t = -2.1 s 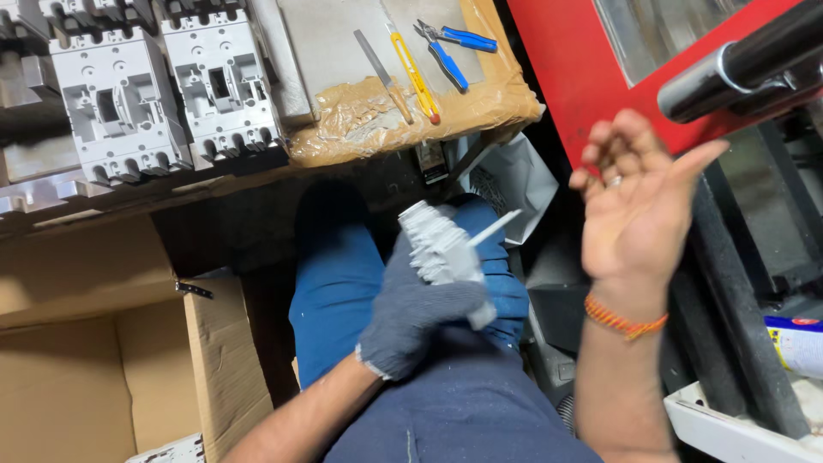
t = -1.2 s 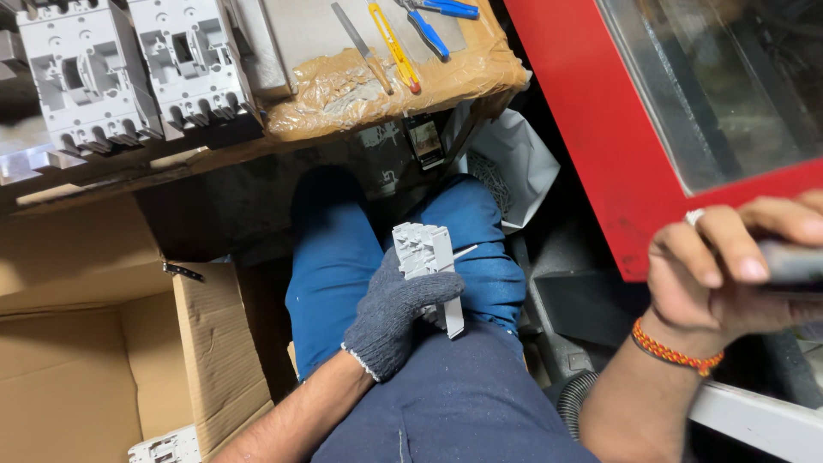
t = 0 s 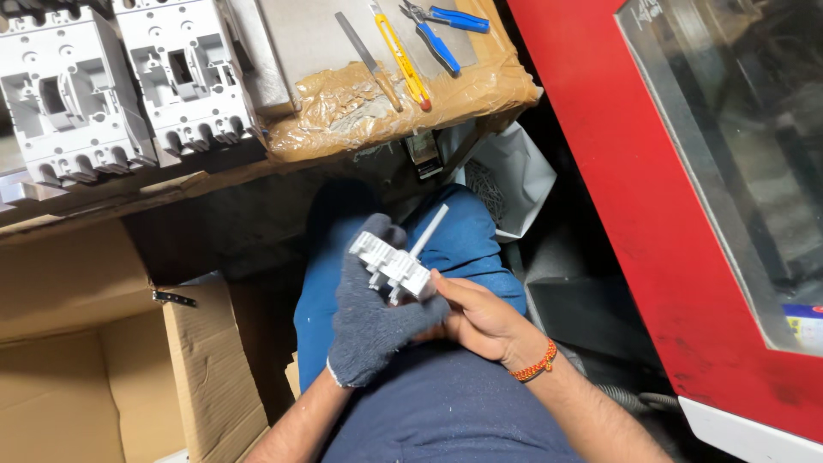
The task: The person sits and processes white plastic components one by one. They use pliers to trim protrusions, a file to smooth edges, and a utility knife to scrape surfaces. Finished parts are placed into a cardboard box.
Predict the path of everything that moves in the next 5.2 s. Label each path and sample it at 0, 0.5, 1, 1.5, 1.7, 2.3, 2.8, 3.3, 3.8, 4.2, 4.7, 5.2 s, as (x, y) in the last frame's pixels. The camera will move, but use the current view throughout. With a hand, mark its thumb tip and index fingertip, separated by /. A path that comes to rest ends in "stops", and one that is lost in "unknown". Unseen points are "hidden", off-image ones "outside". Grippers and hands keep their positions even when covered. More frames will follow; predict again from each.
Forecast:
white plastic component: (391, 266) (398, 267) (375, 261) (374, 263) (376, 262) (383, 266) (383, 223) (382, 103) (387, 107) (380, 107) (385, 108) (392, 103)
blue-handled cutting pliers: (441, 30) (441, 30) (441, 30) (441, 30) (441, 30) (457, 30) (465, 226) (438, 247) (445, 163) (428, 134) (433, 134) (415, 251)
yellow utility knife: (401, 59) (401, 59) (401, 59) (371, 21) (379, 33) (430, 62) stops
left hand: (442, 305)/(384, 224) (365, 251)/(381, 237) (336, 256)/(358, 237) (333, 258)/(354, 238) (338, 256)/(356, 237) (342, 261)/(360, 235) (353, 198)/(366, 183) (440, 40)/(396, 45) (448, 41)/(401, 40) (446, 42)/(413, 46) (452, 40)/(409, 45) (437, 38)/outside
right hand: (437, 275)/(409, 283) (460, 243)/(446, 230) (484, 93)/(483, 79) (394, 52)/(398, 27) (400, 57)/(410, 32) (467, 50)/(477, 22) (474, 217)/(454, 220) (438, 246)/(423, 239) (435, 201)/(444, 148) (427, 169)/(436, 105) (433, 160)/(430, 119) (408, 271)/(401, 245)

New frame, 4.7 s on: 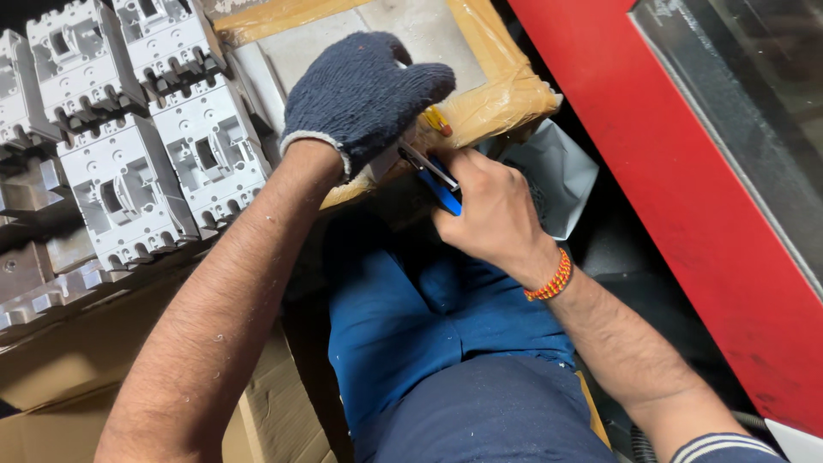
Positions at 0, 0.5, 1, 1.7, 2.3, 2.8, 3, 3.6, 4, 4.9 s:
white plastic component: (388, 154) (393, 151) (388, 73) (354, 151) (366, 126) (363, 140) (362, 147) (362, 159) (358, 160) (359, 147)
blue-handled cutting pliers: (436, 184) (441, 275) (441, 261) (440, 264) (439, 265) (436, 266) (440, 268) (418, 196) (410, 195) (523, 217)
left hand: (445, 80)/(405, 86) (429, 82)/(405, 16) (393, 56)/(352, 33) (374, 120)/(336, 91) (389, 100)/(360, 55) (402, 81)/(365, 73) (394, 84)/(362, 77) (408, 78)/(363, 80) (411, 80)/(372, 84) (400, 69)/(360, 62)
right hand: (445, 196)/(436, 155) (438, 293)/(429, 266) (434, 281)/(431, 255) (431, 284)/(428, 258) (427, 280)/(427, 259) (425, 279)/(427, 261) (428, 283)/(433, 253) (408, 218)/(410, 157) (401, 212)/(399, 151) (515, 207)/(506, 203)

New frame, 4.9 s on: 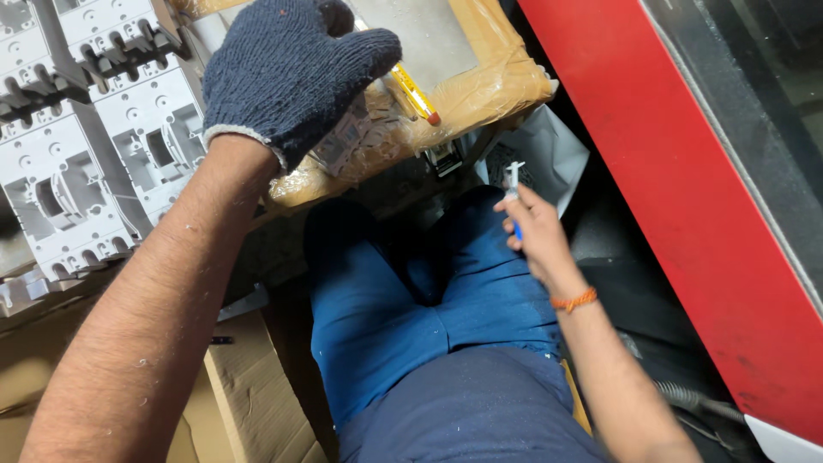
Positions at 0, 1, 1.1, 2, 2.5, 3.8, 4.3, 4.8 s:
white plastic component: (341, 135) (383, 201) (383, 260) (377, 295) (379, 294) (397, 142) (382, 121) (383, 123)
blue-handled cutting pliers: (516, 208) (461, 247) (470, 245) (418, 41) (442, 28) stops
metal file with tan handle: (386, 65) (386, 65) (386, 65) (386, 65) (368, 39) (444, 242) (437, 241) (412, 166)
left hand: (384, 50)/(342, 41) (396, 224)/(367, 178) (376, 248)/(367, 214) (340, 274)/(359, 273) (340, 271)/(362, 272) (420, 106)/(404, 72) (433, 71)/(393, 74) (446, 67)/(403, 85)
right hand: (507, 198)/(498, 193) (447, 258)/(458, 223) (456, 255)/(465, 223) (391, 44)/(400, 30) (389, 72)/(408, 69) (450, 245)/(447, 263) (441, 252)/(443, 270) (425, 185)/(435, 213)

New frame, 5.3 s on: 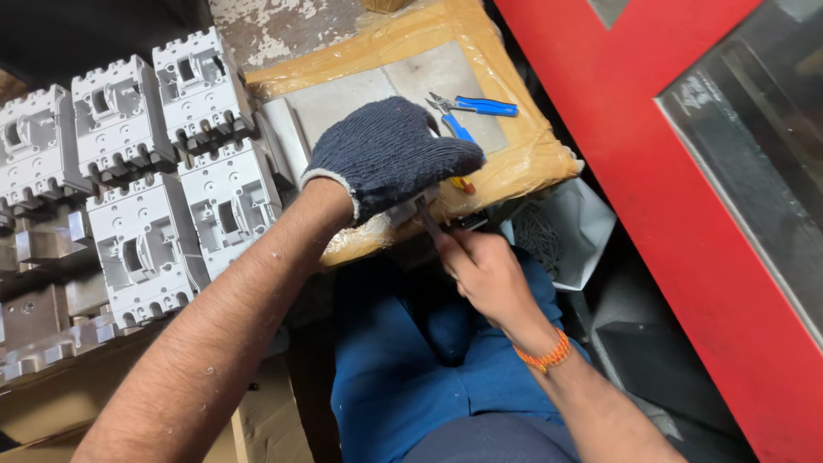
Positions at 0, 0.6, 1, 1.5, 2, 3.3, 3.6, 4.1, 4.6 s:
white plastic component: (409, 206) (411, 209) (419, 201) (412, 194) (400, 221) (410, 200) (404, 207) (422, 206) (412, 215)
metal file with tan handle: (432, 228) (440, 277) (436, 322) (438, 313) (436, 312) (445, 280) (431, 236) (424, 217) (421, 218)
left hand: (471, 159)/(431, 171) (469, 171)/(454, 171) (483, 164)/(455, 161) (446, 145)/(418, 68) (436, 202)/(403, 166) (474, 164)/(434, 158) (465, 167)/(433, 165) (471, 167)/(434, 163) (473, 170)/(432, 171)
right hand: (440, 238)/(449, 272) (452, 290)/(463, 322) (444, 328)/(456, 345) (444, 319)/(456, 342) (443, 320)/(454, 342) (454, 298)/(459, 318) (447, 259)/(455, 286) (437, 232)/(446, 262) (424, 220)/(423, 228)

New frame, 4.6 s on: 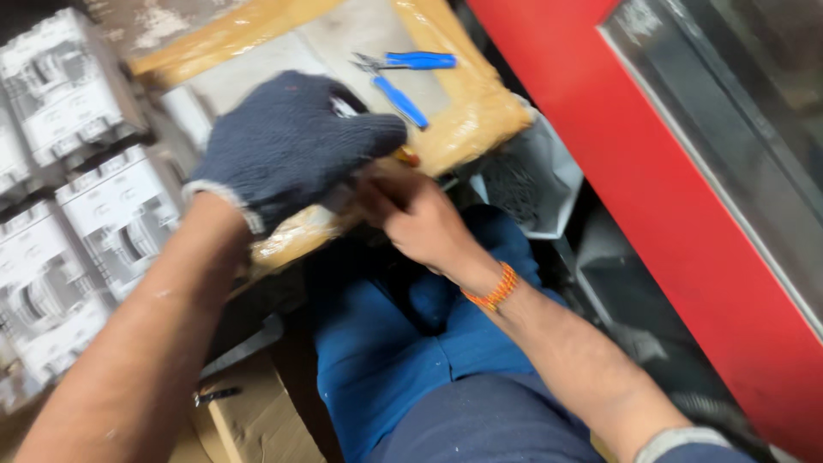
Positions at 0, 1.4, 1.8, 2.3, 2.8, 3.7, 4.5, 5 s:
white plastic component: (341, 190) (325, 192) (322, 194) (321, 189) (356, 319) (360, 336) (354, 333) (359, 353)
metal file with tan handle: (360, 190) hidden hidden (433, 281) (453, 272) hidden (310, 156) (310, 156)
yellow utility knife: (404, 154) (404, 154) (404, 154) (404, 154) (404, 154) (404, 154) (358, 79) (475, 289)
left hand: (401, 129)/(362, 134) (361, 115)/(350, 120) (365, 119)/(351, 117) (362, 139)/(337, 134) (362, 321)/(354, 282) (318, 324)/(338, 313) (313, 324)/(335, 312) (311, 343)/(332, 309)
right hand: (362, 192)/(365, 202) (354, 189)/(371, 220) (348, 183)/(360, 205) (451, 284)/(464, 307) (464, 273)/(463, 292) (334, 134)/(354, 131) (362, 101)/(376, 104) (448, 314)/(450, 311)

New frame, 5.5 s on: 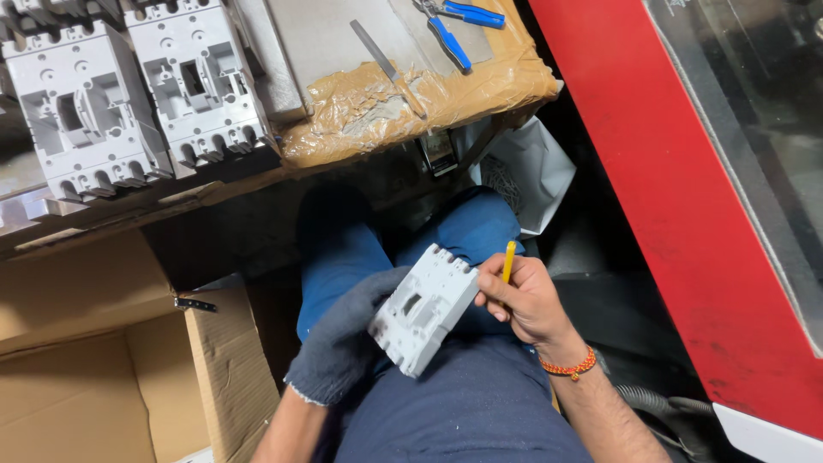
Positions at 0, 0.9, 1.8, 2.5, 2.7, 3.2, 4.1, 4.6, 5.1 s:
white plastic component: (423, 309) (363, 273) (346, 265) (346, 259) stops
yellow utility knife: (508, 264) (450, 271) (452, 285) (442, 279) (435, 278) (428, 276) (437, 288) (427, 278) (429, 281)
left hand: (383, 299)/(414, 266) (362, 290)/(376, 242) (339, 275)/(360, 238) (333, 267)/(364, 238) (333, 266)/(364, 237) (334, 267)/(360, 235) (337, 273)/(357, 237) (340, 268)/(365, 234) (342, 266)/(374, 234)
right hand: (480, 275)/(476, 280) (454, 276)/(434, 281) (437, 283)/(430, 268) (432, 275)/(434, 259) (425, 271)/(428, 257) (422, 271)/(424, 260) (423, 286)/(422, 277) (421, 274)/(423, 264) (420, 278)/(424, 268)

